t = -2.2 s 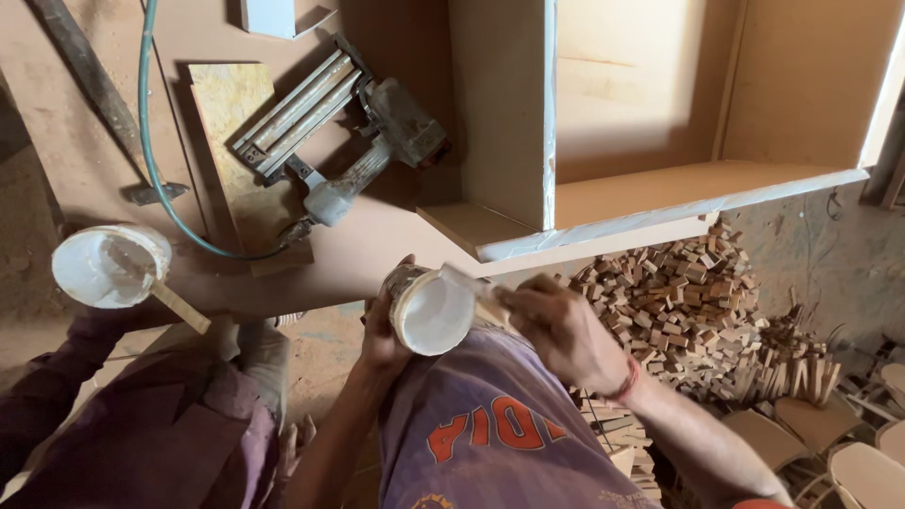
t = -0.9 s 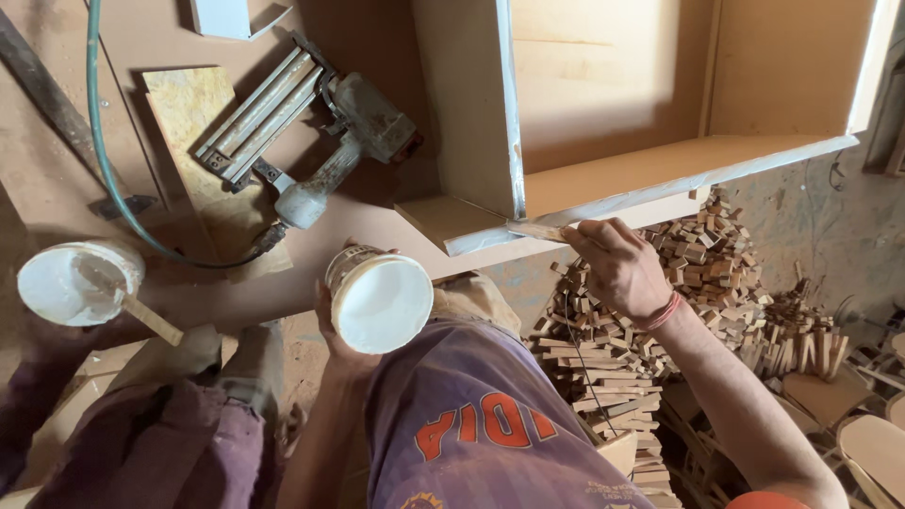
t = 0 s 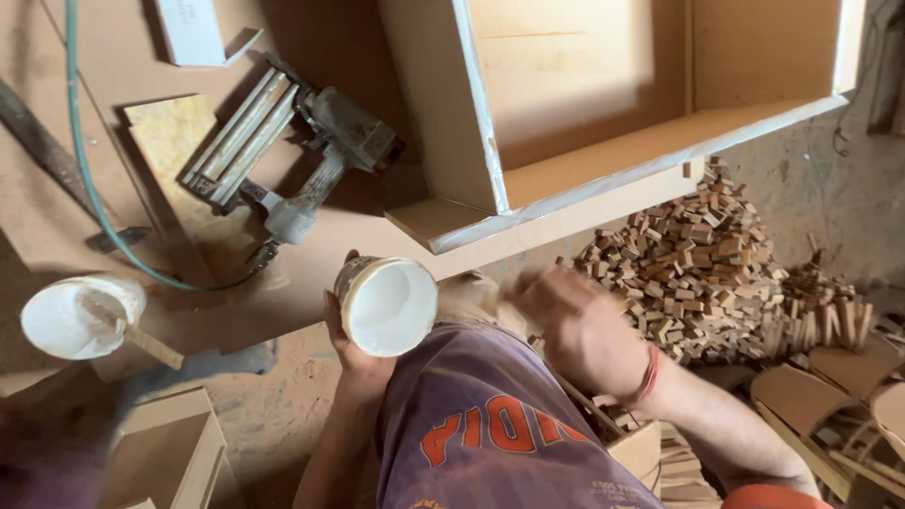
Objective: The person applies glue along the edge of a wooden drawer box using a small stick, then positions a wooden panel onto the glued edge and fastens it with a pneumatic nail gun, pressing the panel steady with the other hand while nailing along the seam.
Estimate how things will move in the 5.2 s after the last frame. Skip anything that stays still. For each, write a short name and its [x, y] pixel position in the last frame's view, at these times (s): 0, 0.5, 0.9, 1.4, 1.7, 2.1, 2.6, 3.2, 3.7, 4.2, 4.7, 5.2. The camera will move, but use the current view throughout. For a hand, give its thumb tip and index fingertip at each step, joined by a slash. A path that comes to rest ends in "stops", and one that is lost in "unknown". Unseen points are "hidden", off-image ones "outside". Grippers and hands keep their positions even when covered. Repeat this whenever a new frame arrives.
white plastic glue cup: [386, 304] [370, 302] [356, 311] [342, 292] [326, 288] [323, 290] [279, 338] [347, 383] [454, 315] [562, 282] [611, 275] [464, 312]
small wooden glue stick: [488, 294] [438, 285] [496, 310] [830, 122] [757, 156] [813, 155] [568, 205] [398, 409] [542, 381] [593, 291] [634, 263] [472, 277]
left hand: [323, 293]/[358, 255] [309, 298]/[341, 259] [307, 301]/[328, 262] [299, 271]/[309, 239] [318, 281]/[323, 251] [294, 289]/[301, 256] [224, 359]/[235, 311] [286, 391]/[320, 355] [420, 294]/[457, 278] [538, 248]/[566, 242] [585, 283]/[575, 251] [500, 297]/[434, 297]
right hand: [542, 307]/[506, 289] [502, 312]/[465, 284] [557, 329]/[531, 307] [839, 137]/[826, 120] [764, 176]/[769, 167] [791, 159]/[797, 151] [561, 204]/[587, 197] [451, 424]/[428, 396] [541, 441]/[559, 440] [598, 319]/[615, 294] [609, 309]/[621, 251] [516, 304]/[514, 262]

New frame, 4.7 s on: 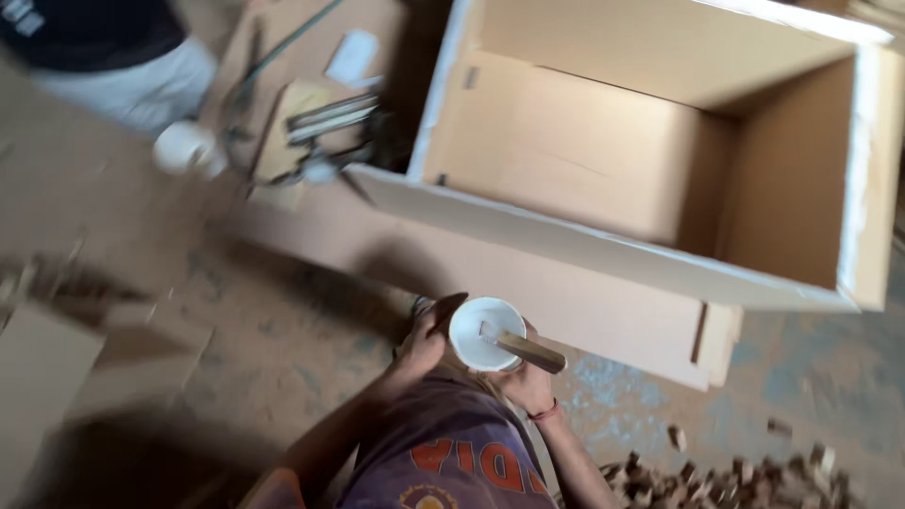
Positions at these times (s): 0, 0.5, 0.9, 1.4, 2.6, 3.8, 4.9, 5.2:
white plastic glue cup: [486, 334] [338, 255] [285, 211] [300, 215] hidden hidden hidden hidden
small wooden glue stick: [523, 348] [364, 240] [297, 190] [323, 196] hidden hidden hidden hidden
large MDF wooden panel: hidden hidden hidden hidden hidden outside [713, 97] [716, 99]
left hand: [457, 322]/[469, 295] [371, 264]/[328, 233] [307, 193]/[271, 196] unknown
right hand: [471, 369]/[509, 319] [387, 293]/[406, 258] [480, 311]/[484, 311] [651, 464]/[647, 485] outside outside [790, 13]/[750, 1] [780, 19]/[750, 5]

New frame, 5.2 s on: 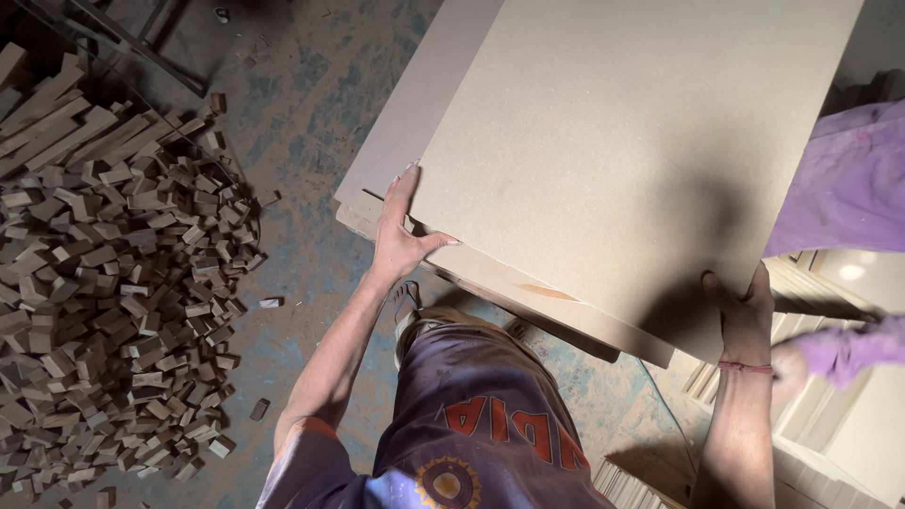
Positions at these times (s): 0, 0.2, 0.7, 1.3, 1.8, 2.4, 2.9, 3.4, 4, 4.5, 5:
large MDF wooden panel: [629, 156] [608, 170] [534, 172] [520, 154] [516, 153] [501, 163] [484, 184] [502, 182] [501, 179] [495, 201] [503, 164]
left hand: [461, 248]/[415, 168] [465, 248]/[404, 173] [450, 247]/[404, 182] [443, 250]/[402, 180] [437, 248]/[406, 184] [426, 243]/[396, 198] [429, 235]/[407, 209] [451, 246]/[435, 204] [651, 367]/[637, 325] [666, 347]/[663, 333] [638, 354]/[636, 345]
right hand: [706, 280]/[726, 250] [713, 280]/[741, 241] [689, 282]/[729, 244] [678, 284]/[734, 254] [682, 280]/[753, 262] [666, 362]/[678, 350] [672, 355]/[676, 345] [679, 353]/[684, 342] [683, 383]/[682, 369] [771, 394]/[765, 383] [779, 277]/[766, 266]

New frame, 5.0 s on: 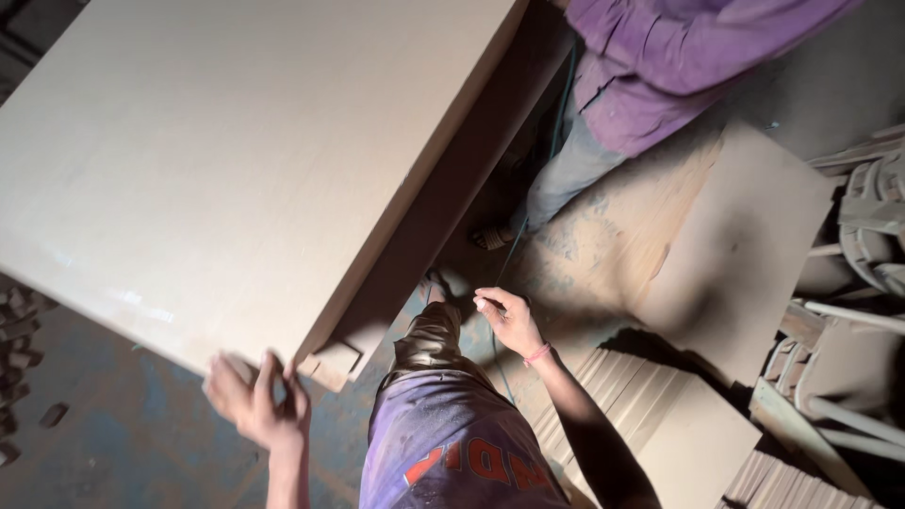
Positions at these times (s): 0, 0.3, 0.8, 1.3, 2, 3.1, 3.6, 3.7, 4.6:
large MDF wooden panel: [226, 156] [271, 145] [271, 145] [271, 145] [251, 162] [252, 186] [249, 196] [250, 196] [252, 178]
left hand: [286, 367]/[269, 356] [278, 365]/[256, 357] [290, 281]/[265, 277] [522, 9]/outside [520, 6]/outside [514, 12]/outside [520, 16]/outside [523, 21]/outside [511, 22]/outside
right hand: [475, 297]/[472, 286] [512, 184]/[510, 177] outside outside outside outside [515, 13]/outside [516, 19]/[510, 6] outside

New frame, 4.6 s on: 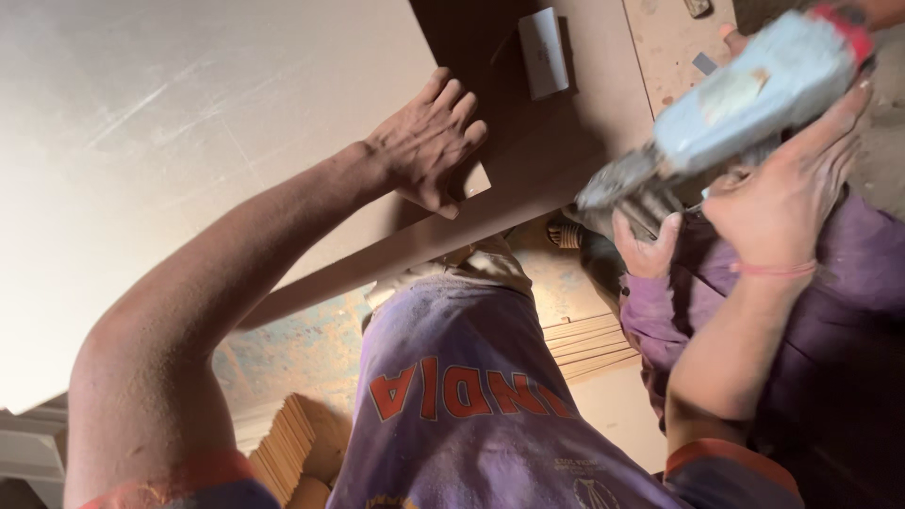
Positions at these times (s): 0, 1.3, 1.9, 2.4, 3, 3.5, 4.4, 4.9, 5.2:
large MDF wooden panel: [191, 134] [197, 101] [194, 87] [184, 83] [186, 79] [166, 130] [188, 134] stops
gray pneumatic nail gun: [749, 106] [604, 226] [553, 249] [555, 254] [567, 272] [509, 294] [475, 270] stops
left hand: [450, 214]/[461, 123] [417, 248]/[449, 201] [423, 242]/[448, 199] [416, 242]/[439, 199] [419, 221]/[452, 172] [413, 205]/[450, 133] [412, 201]/[462, 116] [408, 195]/[468, 114] [406, 192]/[463, 109]
right hand: [738, 176]/[829, 90] [583, 263]/[596, 237] [540, 270]/[543, 266] [532, 276]/[536, 274] [531, 296]/[537, 294] [473, 313]/[481, 303] [440, 277]/[446, 260] [447, 280]/[450, 256] [463, 272]/[468, 263]

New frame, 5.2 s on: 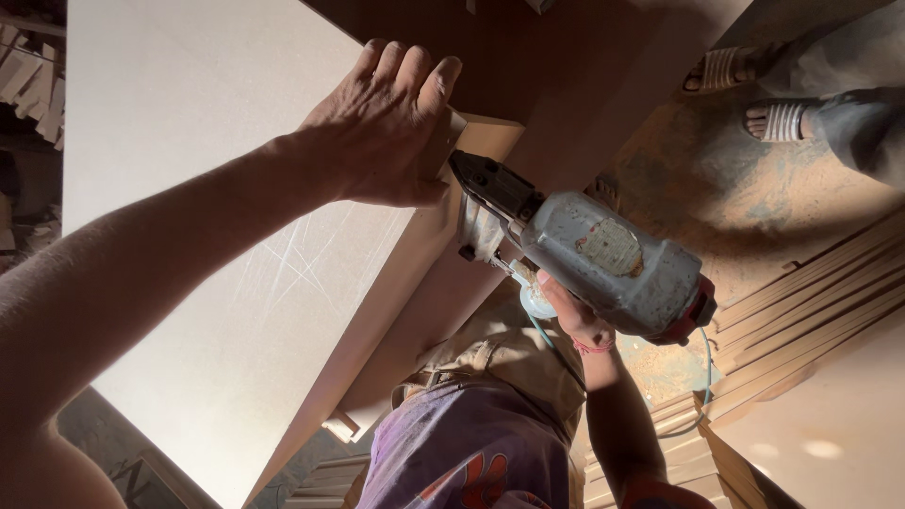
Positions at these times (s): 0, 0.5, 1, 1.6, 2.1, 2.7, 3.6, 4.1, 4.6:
gray pneumatic nail gun: [594, 257] [650, 250] [702, 302] [603, 277] [396, 228] [392, 226] [359, 242] [327, 315] [448, 299]
left hand: [434, 194]/[442, 60] [454, 181]/[459, 43] [395, 259]/[367, 199] [378, 253]/[343, 224] [383, 257]/[347, 237] [391, 242]/[354, 230] [393, 239]/[356, 227] [340, 342]/[302, 333] [316, 342]/[291, 330]
right hand: [578, 259]/[578, 245] [600, 276]/[613, 261] [667, 334]/[672, 339] [610, 349]/[605, 294] [431, 287]/[440, 272] [430, 284]/[419, 252] [406, 298]/[402, 285] [379, 360]/[377, 358] [472, 353]/[476, 332]

